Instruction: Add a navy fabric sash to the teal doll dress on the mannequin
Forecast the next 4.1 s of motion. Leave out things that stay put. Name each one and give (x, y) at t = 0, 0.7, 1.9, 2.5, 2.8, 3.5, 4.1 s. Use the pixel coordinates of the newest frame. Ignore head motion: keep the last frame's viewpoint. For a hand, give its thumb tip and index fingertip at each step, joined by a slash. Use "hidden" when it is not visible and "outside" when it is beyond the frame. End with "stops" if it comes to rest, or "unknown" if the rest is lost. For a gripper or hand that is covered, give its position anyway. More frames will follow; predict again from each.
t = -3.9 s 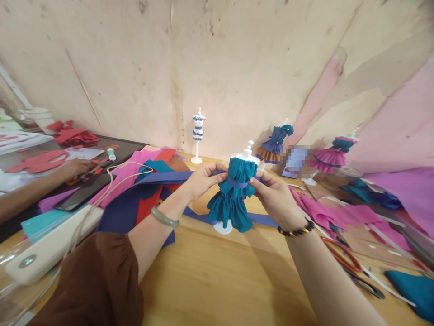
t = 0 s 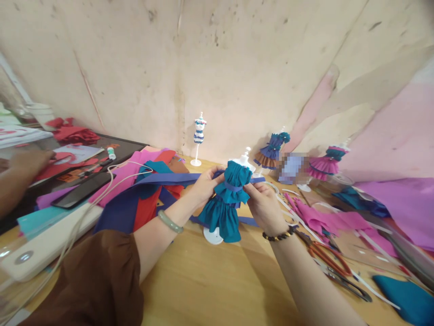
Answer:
mannequin with teal ruffled dress: (228, 198) (228, 202) (235, 192) (241, 190) (241, 188) (236, 185) (229, 187)
navy fabric sash strip: (233, 188) (232, 195) (247, 184) (249, 181) (248, 181) (246, 180) (238, 180)
left hand: (229, 175)/(227, 172) (233, 179)/(234, 166) (247, 186)/(242, 168) (250, 197)/(238, 184) (240, 189)/(239, 194) (248, 188)/(234, 166) (235, 180)/(229, 164)
right hand: (241, 182)/(241, 188) (239, 186)/(237, 187) (250, 179)/(251, 176) (255, 176)/(255, 175) (256, 177)/(255, 174) (246, 181)/(246, 180) (243, 183)/(241, 178)

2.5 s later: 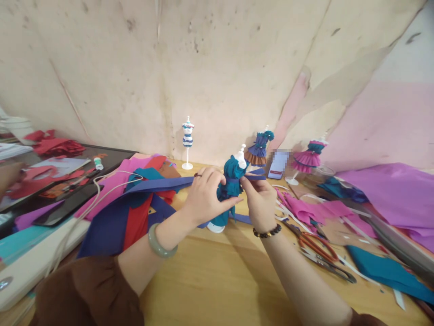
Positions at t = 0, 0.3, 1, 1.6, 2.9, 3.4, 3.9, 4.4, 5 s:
mannequin with teal ruffled dress: (229, 190) (229, 188) (223, 186) (217, 189) stops
navy fabric sash strip: (236, 181) (235, 181) (233, 180) (225, 181) (226, 183) (226, 182) (223, 184) (216, 186) (223, 181)
left hand: (237, 197)/(225, 185) (228, 190)/(227, 194) (235, 188)/(221, 168) (222, 181)/(216, 166) (223, 184)/(216, 158) (224, 183)/(222, 162) (224, 183)/(225, 168) (217, 185)/(228, 171) (221, 183)/(223, 171)
right hand: (241, 176)/(241, 175) (242, 176)/(242, 174) (233, 181)/(234, 181) (230, 184)/(228, 179) (230, 187)/(225, 183) (232, 191)/(223, 184) (227, 194)/(215, 189) (224, 199)/(215, 198) (233, 184)/(231, 182)

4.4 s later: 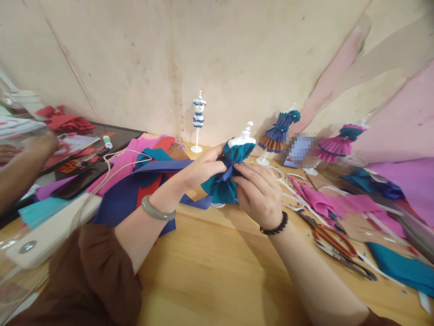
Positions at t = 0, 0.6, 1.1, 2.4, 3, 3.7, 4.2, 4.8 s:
navy fabric sash strip: (230, 169) (239, 164) (237, 164) (239, 167) (239, 168) (244, 167) stops
left hand: (232, 168)/(246, 153) (237, 165)/(239, 153) (236, 166)/(238, 152) (240, 167)/(245, 156) (236, 166)/(241, 155) (240, 168)/(240, 152) (239, 167)/(238, 150) (238, 167)/(237, 149)
right hand: (238, 184)/(228, 182) (251, 168)/(248, 165) (237, 171)/(238, 170) (244, 167)/(245, 167) (245, 173)/(239, 169) (244, 173)/(247, 164) (240, 170)/(244, 171) (243, 170)/(243, 169)

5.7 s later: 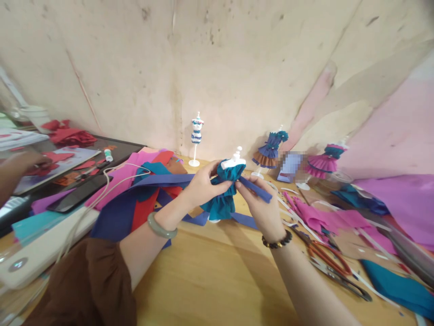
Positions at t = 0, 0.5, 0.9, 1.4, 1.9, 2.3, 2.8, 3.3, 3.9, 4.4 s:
navy fabric sash strip: (242, 181) (240, 183) (242, 182) (241, 182) (238, 185) (236, 187) (235, 189) (227, 189) (229, 179) (230, 178)
left hand: (232, 183)/(232, 166) (229, 183)/(230, 167) (234, 185)/(232, 166) (234, 184)/(232, 167) (232, 183)/(231, 168) (233, 184)/(232, 169) (233, 186)/(234, 168) (236, 199)/(239, 165) (231, 184)/(230, 171) (227, 178)/(229, 167)
right hand: (236, 183)/(238, 180) (246, 177)/(239, 178) (245, 178)/(239, 177) (240, 182)/(237, 180) (237, 187)/(229, 182) (236, 190)/(228, 185) (237, 196)/(227, 185) (235, 196)/(224, 185) (235, 195)/(222, 184) (242, 181)/(238, 177)

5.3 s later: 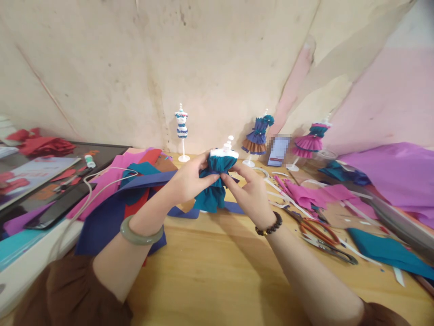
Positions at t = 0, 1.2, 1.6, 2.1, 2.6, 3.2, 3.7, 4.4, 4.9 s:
mannequin with teal ruffled dress: (217, 177) (209, 178) (201, 169) (189, 159) (200, 171) (195, 167) (190, 161) (182, 157) (188, 162)
navy fabric sash strip: (220, 175) (216, 170) (208, 158) (193, 146) (200, 152) (202, 157) (196, 149) (189, 148) (194, 152)
white tape strip: hidden hidden hidden hidden hidden (269, 198) (262, 197) (241, 210) (242, 203)
left hand: (223, 176)/(227, 157) (220, 169)/(217, 155) (205, 156)/(200, 140) (180, 141)/(176, 125) (185, 144)/(187, 135) (198, 150)/(191, 141) (183, 144)/(178, 130) (175, 143)/(172, 132) (183, 148)/(179, 135)
right hand: (224, 175)/(223, 171) (231, 173)/(226, 164) (306, 219)/(297, 210) (326, 259)/(312, 245) (314, 259)/(305, 252) (290, 207)/(283, 204) (274, 206)/(270, 208) (248, 216)/(248, 219) (225, 238)/(228, 243)

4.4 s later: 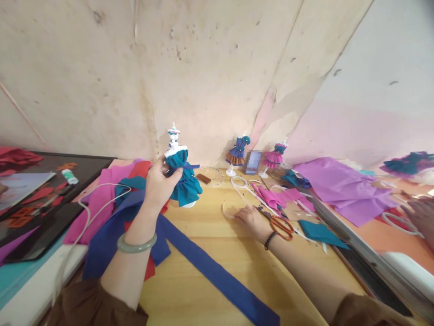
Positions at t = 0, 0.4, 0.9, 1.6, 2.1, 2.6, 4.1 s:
mannequin with teal ruffled dress: (182, 176) (188, 180) (193, 182) stops
navy fabric sash strip: (188, 168) (194, 171) (199, 176) (201, 179) (201, 180) (198, 180) (196, 182)
white tape strip: (229, 216) (231, 210) (246, 227) (246, 227) (246, 227) (247, 230) (260, 224)
left hand: (183, 170)/(179, 159) (189, 173)/(183, 160) (194, 177)/(190, 167) (196, 180)/(183, 161) (194, 181)/(178, 160) (194, 184)/(180, 163) (259, 234)/(257, 239)
right hand: (236, 220)/(236, 223) (220, 241)/(222, 245) (263, 252)/(256, 251) (271, 229)/(265, 227) unknown

